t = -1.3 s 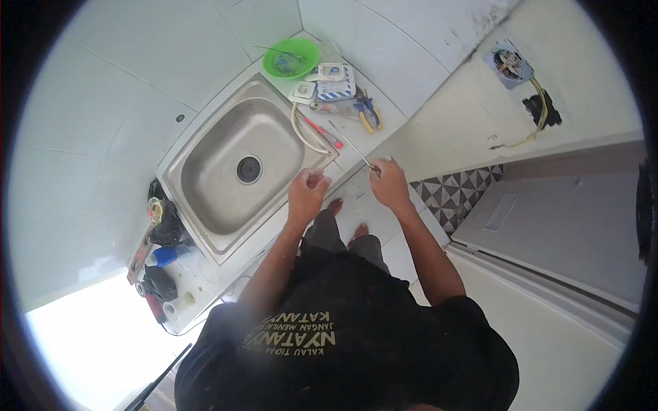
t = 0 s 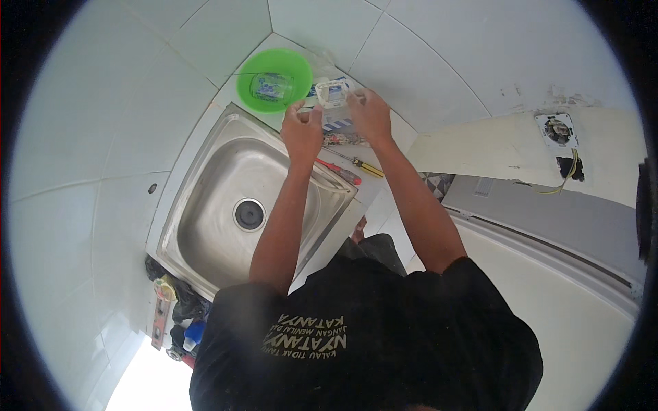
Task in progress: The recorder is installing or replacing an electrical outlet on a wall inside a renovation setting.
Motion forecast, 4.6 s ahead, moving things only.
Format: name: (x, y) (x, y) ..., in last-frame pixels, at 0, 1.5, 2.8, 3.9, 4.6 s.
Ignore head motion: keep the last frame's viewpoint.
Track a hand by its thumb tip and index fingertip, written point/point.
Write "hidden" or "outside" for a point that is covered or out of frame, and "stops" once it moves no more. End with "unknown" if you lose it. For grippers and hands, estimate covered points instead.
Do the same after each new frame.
yellow and black screwdriver: (357, 162) (403, 183) (462, 203) (464, 210) (485, 223)
white square outlet mounting frame: (332, 94) (322, 134) (438, 120) (444, 133) (414, 162)
left hand: (317, 110)/(306, 105) (280, 113)/(323, 106) (398, 90)/(427, 99) (405, 107)/(425, 109) (389, 139)/(411, 149)
right hand: (350, 98)/(356, 95) (403, 193)/(408, 186) (462, 226)/(471, 218) (471, 236)/(471, 229) (508, 241)/(514, 233)

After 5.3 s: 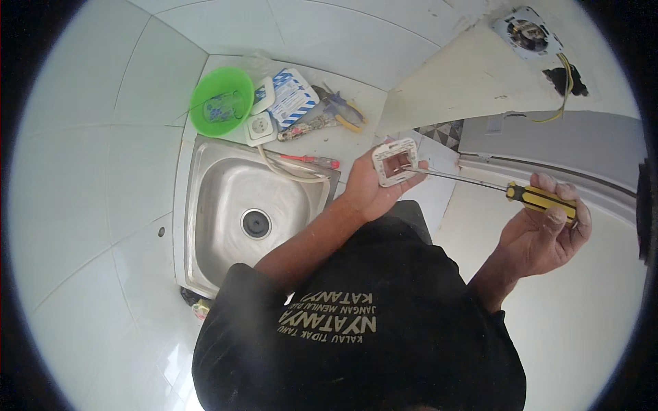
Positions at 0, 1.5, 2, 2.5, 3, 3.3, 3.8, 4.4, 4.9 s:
yellow and black screwdriver: (496, 187) (489, 169) (505, 182) (508, 182) (513, 185) (506, 184) (489, 183) (455, 205) (470, 200)
white square outlet mounting frame: (396, 162) (379, 150) (391, 152) (390, 152) (392, 149) (388, 148) (377, 154) (381, 173) (358, 132)
left hand: (383, 141)/(405, 142) (361, 131)/(388, 130) (376, 130)/(405, 133) (374, 130)/(402, 131) (378, 127)/(406, 129) (372, 127)/(401, 128) (376, 139)/(379, 111) (368, 177)/(377, 126) (316, 116)/(358, 93)
right hand: (558, 219)/(581, 204) (543, 217)/(576, 205) (564, 244)/(593, 217) (556, 233)/(583, 192) (564, 237)/(591, 202) (543, 237)/(574, 207) (553, 202)/(534, 199) (495, 224)/(482, 220) (489, 236)/(501, 219)

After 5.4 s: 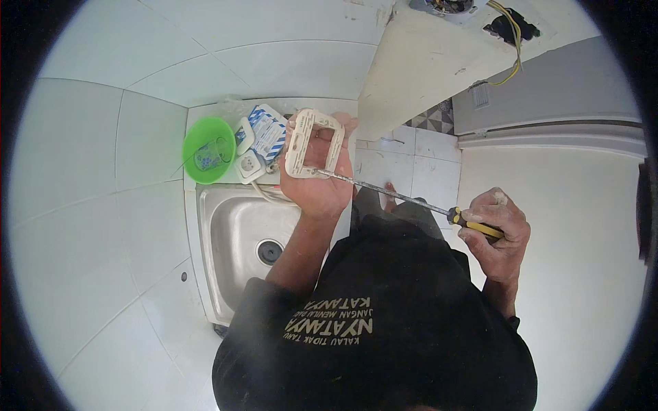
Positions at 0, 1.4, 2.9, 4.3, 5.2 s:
yellow and black screwdriver: (430, 207) (432, 211) (436, 218) (431, 226) (508, 173)
white square outlet mounting frame: (315, 145) (329, 145) (345, 183) (392, 200) (452, 153)
left hand: (277, 145)/(304, 111) (302, 139)/(324, 117) (297, 225)/(336, 137) (328, 257)/(379, 144) (430, 158)/(409, 88)
right hand: (460, 232)/(467, 213) (465, 234)/(466, 222) (478, 235)/(473, 215) (453, 242)/(456, 222) (454, 158)/(465, 137)

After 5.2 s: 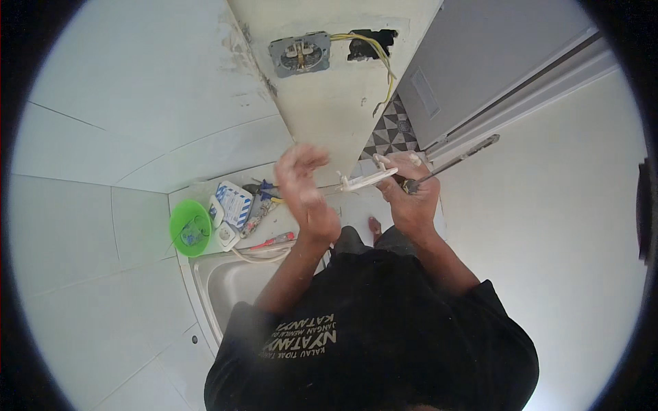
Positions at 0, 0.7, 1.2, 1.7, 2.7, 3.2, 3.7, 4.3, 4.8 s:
yellow and black screwdriver: (430, 176) (438, 170) (458, 146) (440, 123) (430, 91) (424, 59) (423, 53) (426, 51) (424, 45)
white square outlet mounting frame: (368, 180) (369, 164) (417, 129) (400, 129) (381, 95) (372, 58) (371, 55) stops
left hand: (319, 197)/(307, 142) (350, 172)/(337, 152) (358, 125)/(355, 112) (353, 115)/(358, 105) (361, 103)/(358, 92) (348, 65)/(342, 59) (345, 62)/(335, 54) (342, 63)/(333, 58) (345, 60)/(338, 55)
right hand: (371, 183)/(376, 161) (378, 169)/(386, 146) (424, 135)/(424, 123) (402, 129)/(401, 120) (388, 100)/(389, 83) (394, 68)/(394, 55) (393, 63)/(396, 52) (391, 61)/(396, 53) (393, 58)/(401, 58)

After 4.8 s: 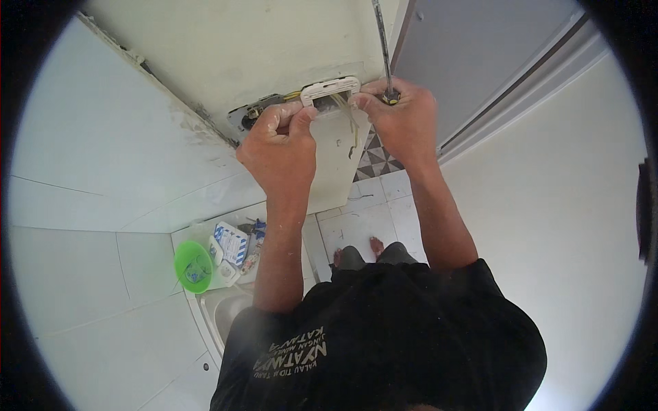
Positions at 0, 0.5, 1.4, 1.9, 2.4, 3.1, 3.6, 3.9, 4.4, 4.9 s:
yellow and black screwdriver: (389, 78) (387, 86) (363, 83) (348, 68) (370, 67) (368, 76) (358, 78) (363, 74) (347, 81) (336, 73)
white square outlet mounting frame: (331, 98) (330, 102) (328, 90) (318, 86) (328, 83) (326, 97) (324, 93) (323, 88) (326, 95) (331, 84)
left hand: (307, 111)/(299, 106) (306, 112)/(293, 119) (307, 106)/(309, 89) (278, 120)/(272, 85) (312, 113)/(304, 91) (330, 117)/(287, 96) (316, 112)/(314, 85) (276, 126)/(241, 115) (317, 108)/(305, 76) (315, 102)/(319, 69)
right hand: (356, 99)/(366, 96) (355, 104)/(369, 106) (349, 93)/(357, 76) (354, 82)/(356, 68) (361, 72)/(365, 58) (355, 80)/(356, 67) (358, 84)/(352, 70) (358, 78)/(349, 65) (356, 95)/(351, 78) (350, 85)/(340, 68)

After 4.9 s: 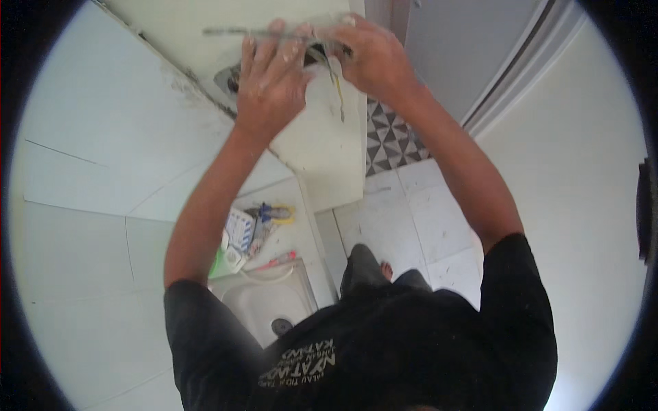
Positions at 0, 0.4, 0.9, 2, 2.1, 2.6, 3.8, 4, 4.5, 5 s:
yellow and black screwdriver: (319, 40) (394, 89) (415, 119) (391, 115) (392, 115) (393, 116) (388, 109) (385, 125) (388, 115) (390, 106)
left hand: (307, 72)/(303, 39) (309, 70)/(307, 38) (308, 69)/(308, 34) (308, 69)/(311, 36) (307, 69)/(311, 36) (308, 69)/(312, 36) (310, 67)/(313, 38) (311, 66)/(312, 36) (314, 67)/(317, 34) (315, 68)/(319, 33)
right hand: (334, 50)/(322, 35) (399, 114)/(393, 84) (416, 150)/(422, 132) (404, 143)/(408, 124) (406, 145)/(410, 126) (405, 143)/(409, 125) (409, 142)/(419, 127) (404, 142)/(425, 131) (404, 132)/(426, 128) (421, 142)/(428, 126)

